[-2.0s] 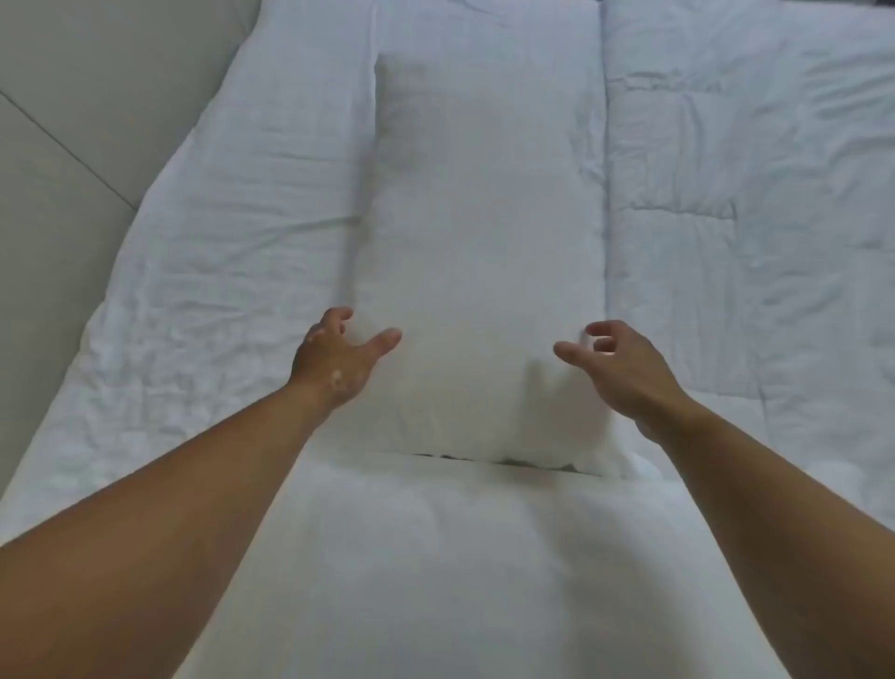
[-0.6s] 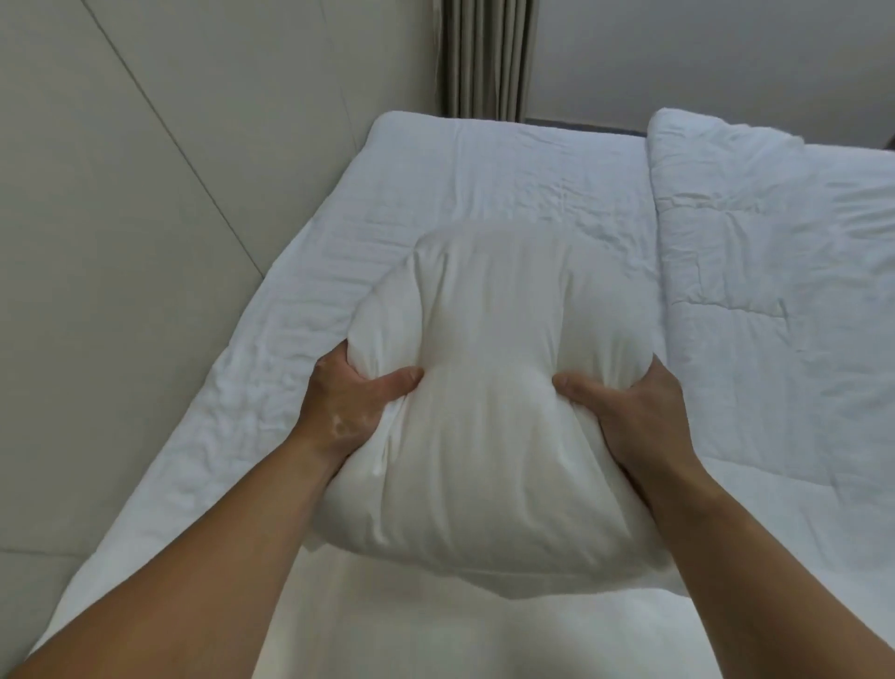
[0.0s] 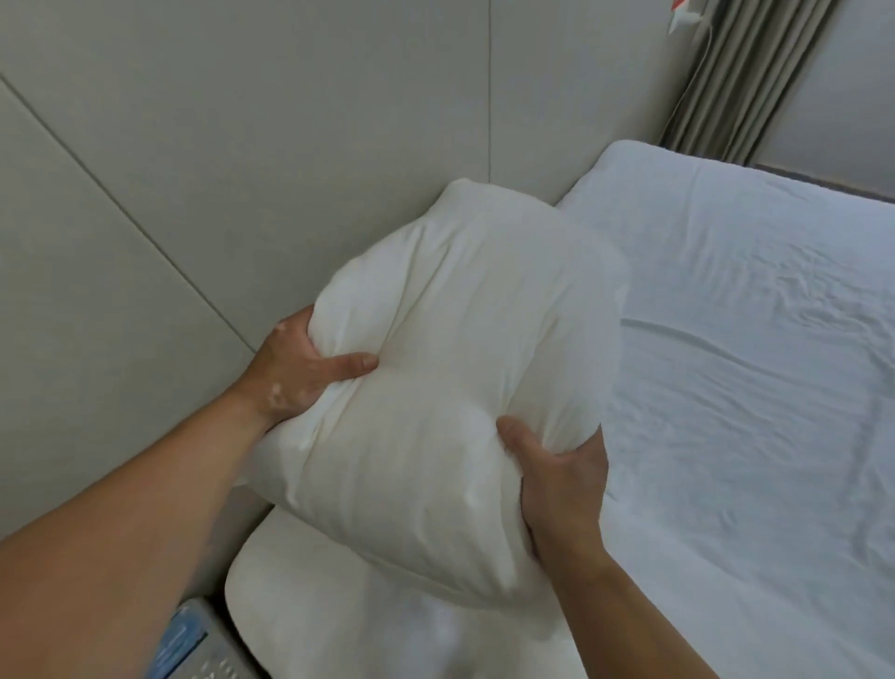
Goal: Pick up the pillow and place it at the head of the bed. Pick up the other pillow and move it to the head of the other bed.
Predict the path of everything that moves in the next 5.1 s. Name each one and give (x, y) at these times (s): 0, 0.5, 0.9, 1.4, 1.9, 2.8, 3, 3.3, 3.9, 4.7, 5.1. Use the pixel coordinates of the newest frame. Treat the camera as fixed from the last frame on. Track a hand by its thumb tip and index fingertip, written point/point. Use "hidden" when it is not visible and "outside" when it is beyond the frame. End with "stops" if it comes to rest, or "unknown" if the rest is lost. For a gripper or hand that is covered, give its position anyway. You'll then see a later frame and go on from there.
white pillow: (447, 392) (396, 453) (389, 454) (375, 470) (382, 472) (324, 426) (329, 426) (320, 422) (320, 424) (359, 421) (359, 421)
left hand: (380, 369)/(358, 316) (300, 471)/(285, 431) (291, 475)/(268, 445) (290, 486)/(273, 465) (271, 494)/(257, 480) (226, 479)/(174, 442) (236, 483)/(183, 453) (208, 468)/(169, 440) (210, 485)/(167, 454) outside/(489, 603) outside
right hand: (498, 425)/(545, 393) (368, 574)/(391, 558) (390, 403)/(387, 362) (393, 388)/(365, 345) (400, 385)/(394, 361) (433, 321)/(371, 264) (427, 325)/(380, 280) (411, 300)/(404, 276) (414, 319)/(384, 275) outside/(749, 588) outside/(836, 655)

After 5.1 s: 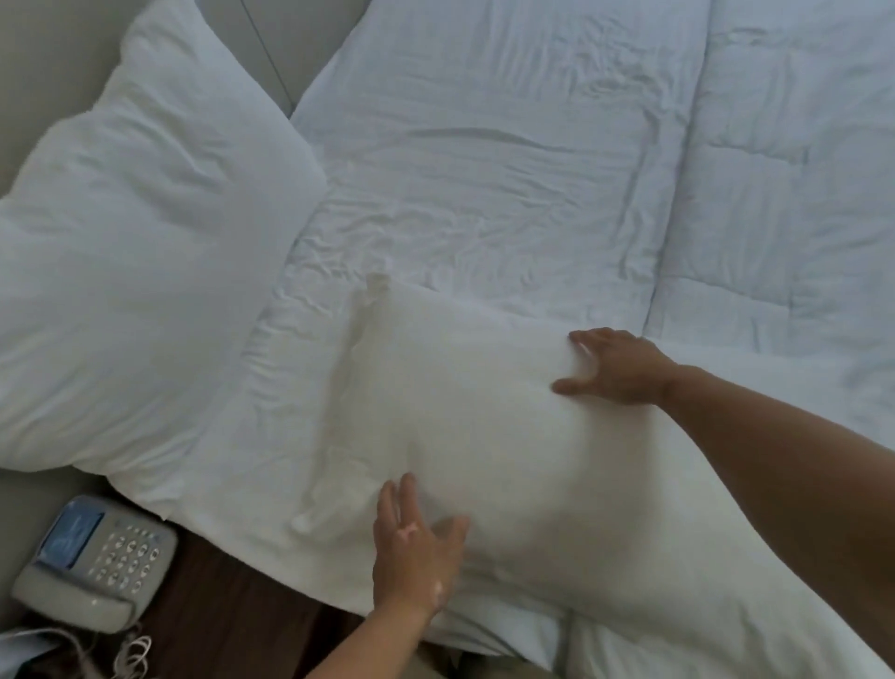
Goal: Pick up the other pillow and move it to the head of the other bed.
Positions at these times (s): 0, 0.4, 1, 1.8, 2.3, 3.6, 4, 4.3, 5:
white pillow: (601, 490) (556, 463) (534, 471) outside outside hidden hidden hidden hidden
left hand: (462, 507)/(402, 472) (519, 513)/(501, 533) (511, 528)/(509, 520) outside/(824, 570) outside unknown
right hand: (548, 386)/(572, 334) (548, 390)/(571, 323) (554, 415)/(597, 396) outside outside unknown

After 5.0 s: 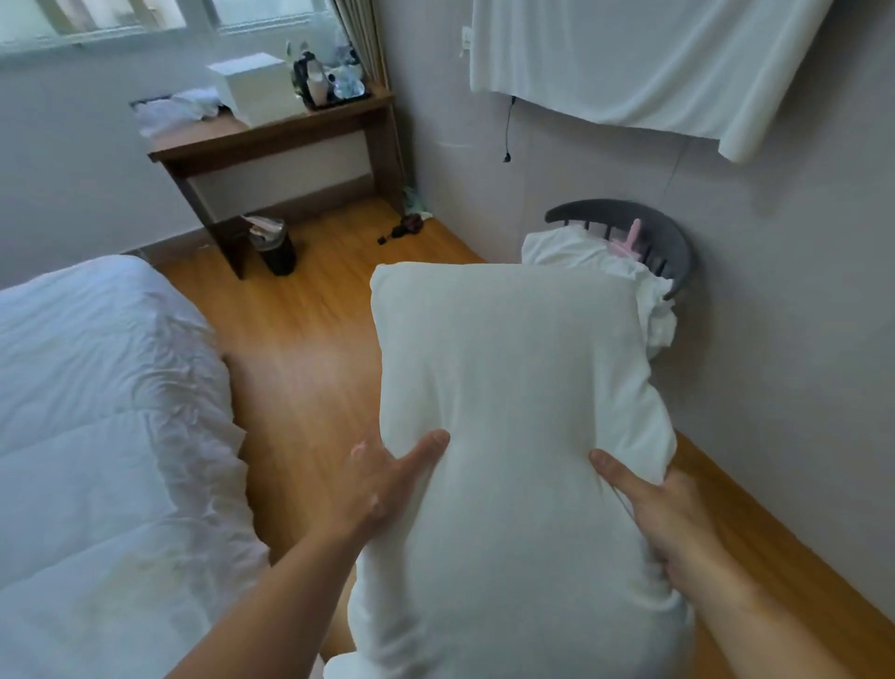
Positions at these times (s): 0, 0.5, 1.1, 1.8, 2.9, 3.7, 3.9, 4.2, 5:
white pillow: (517, 476) (376, 309) (295, 199) (177, 157) (16, 125) outside outside outside outside
left hand: (442, 427)/(411, 414) (313, 291)/(299, 306) (243, 184)/(226, 217) (129, 150)/(123, 181) outside outside outside outside outside
right hand: (589, 455)/(604, 459) (418, 274)/(434, 274) (317, 172)/(331, 178) (186, 127)/(205, 139) (20, 104)/(31, 111) outside outside outside outside

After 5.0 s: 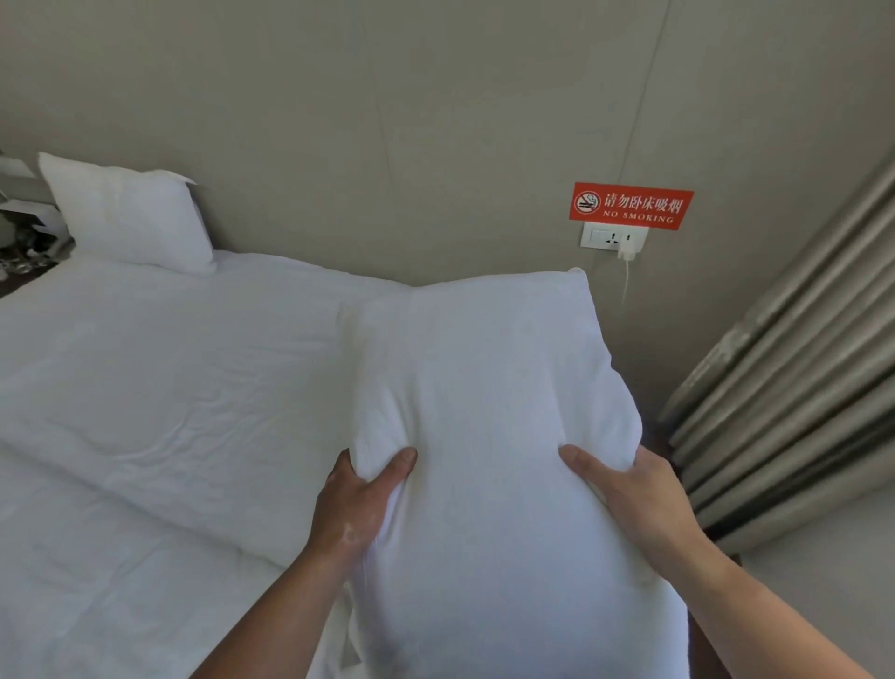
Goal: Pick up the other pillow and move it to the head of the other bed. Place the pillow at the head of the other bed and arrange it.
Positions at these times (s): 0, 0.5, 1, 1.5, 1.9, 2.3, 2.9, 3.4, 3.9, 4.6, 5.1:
white pillow: (494, 479) (440, 304) (391, 237) (350, 228) (354, 270) (361, 256) (357, 264) (359, 238) (366, 228) (356, 224) (364, 233)
left hand: (407, 447)/(380, 442) (375, 293)/(360, 313) (338, 241)/(326, 258) (324, 265)/(319, 270) (325, 293)/(322, 304) (324, 243)/(329, 210) (298, 249)/(302, 242) (288, 225)/(288, 215) (301, 212)/(310, 200) (294, 204)/(294, 196) (311, 210)/(308, 200)
right hand: (565, 448)/(577, 449) (480, 270)/(494, 276) (414, 202)/(426, 201) (358, 197)/(367, 188) (343, 249)/(359, 245) (339, 257)/(350, 251) (400, 258)/(416, 253) (436, 230)/(443, 220) (438, 219)/(445, 208) (430, 225)/(441, 211) (434, 230)/(445, 217)

